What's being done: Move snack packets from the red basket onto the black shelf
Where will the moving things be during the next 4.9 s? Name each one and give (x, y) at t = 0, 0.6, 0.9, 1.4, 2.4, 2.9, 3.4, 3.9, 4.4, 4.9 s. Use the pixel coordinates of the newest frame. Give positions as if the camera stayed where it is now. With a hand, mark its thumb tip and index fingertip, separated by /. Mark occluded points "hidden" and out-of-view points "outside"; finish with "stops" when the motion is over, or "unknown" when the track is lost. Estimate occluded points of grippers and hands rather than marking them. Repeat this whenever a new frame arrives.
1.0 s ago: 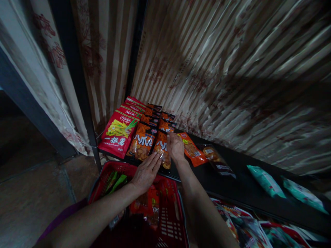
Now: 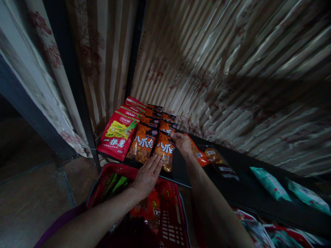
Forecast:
orange and black snack bag: (164, 151) (164, 151) (164, 151) (165, 150) (165, 151) (166, 151) (170, 155) (172, 178) (173, 192) (180, 194)
left hand: (155, 171)/(162, 162) (155, 171)/(162, 162) (155, 172)/(162, 162) (156, 172)/(164, 161) (157, 173)/(164, 161) (158, 174)/(165, 162) (165, 178)/(165, 159) (178, 153)/(171, 153) (181, 161)/(171, 160) (192, 166)/(182, 162)

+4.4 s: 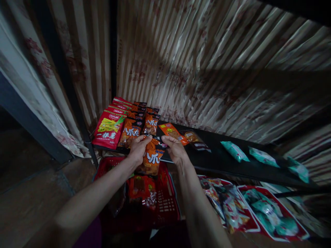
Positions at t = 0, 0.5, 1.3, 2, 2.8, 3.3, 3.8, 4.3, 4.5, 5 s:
orange and black snack bag: (152, 158) (157, 158) (151, 157) (153, 155) (161, 149) (154, 133) stops
left hand: (154, 135)/(150, 137) (161, 136)/(157, 137) (154, 132)/(150, 135) (156, 136)/(152, 136) (157, 143)/(158, 144) (151, 143)/(146, 131) (147, 144)/(149, 134) (148, 147)/(149, 138) (148, 147)/(149, 137) (148, 148)/(150, 135)
right hand: (161, 138)/(162, 138) (168, 141)/(170, 137) (163, 139)/(163, 138) (163, 138)/(163, 139) (173, 134)/(174, 136) (164, 120)/(165, 121) (160, 121)/(160, 122) (159, 123)/(160, 122) (158, 124)/(162, 120) (154, 133)/(158, 127)

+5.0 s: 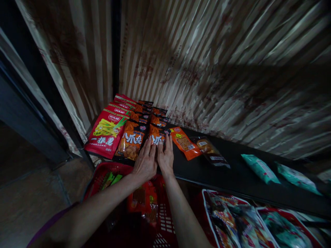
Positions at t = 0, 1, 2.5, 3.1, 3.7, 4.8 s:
left hand: (153, 160)/(156, 144) (132, 147)/(139, 141) (136, 149)/(139, 137) (137, 149)/(140, 136) (137, 149)/(140, 136) (137, 152)/(139, 139)
right hand: (161, 142)/(166, 134) (160, 149)/(167, 138) (159, 147)/(164, 137) (155, 147)/(158, 136) (149, 148)/(153, 135) (155, 151)/(158, 137)

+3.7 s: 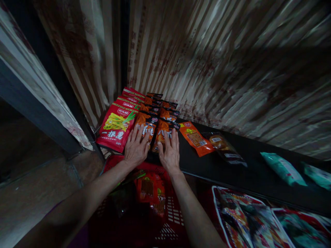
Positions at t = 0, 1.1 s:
right hand: (160, 143)/(164, 130) (167, 147)/(171, 132)

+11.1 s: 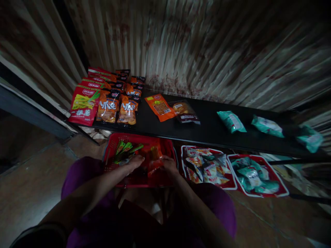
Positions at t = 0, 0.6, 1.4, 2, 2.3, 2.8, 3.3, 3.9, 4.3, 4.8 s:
flat orange packet of snack sticks: hidden (155, 166) (154, 178) (156, 181) (156, 180) (154, 173) (155, 160) (158, 163) (163, 165) (156, 169)

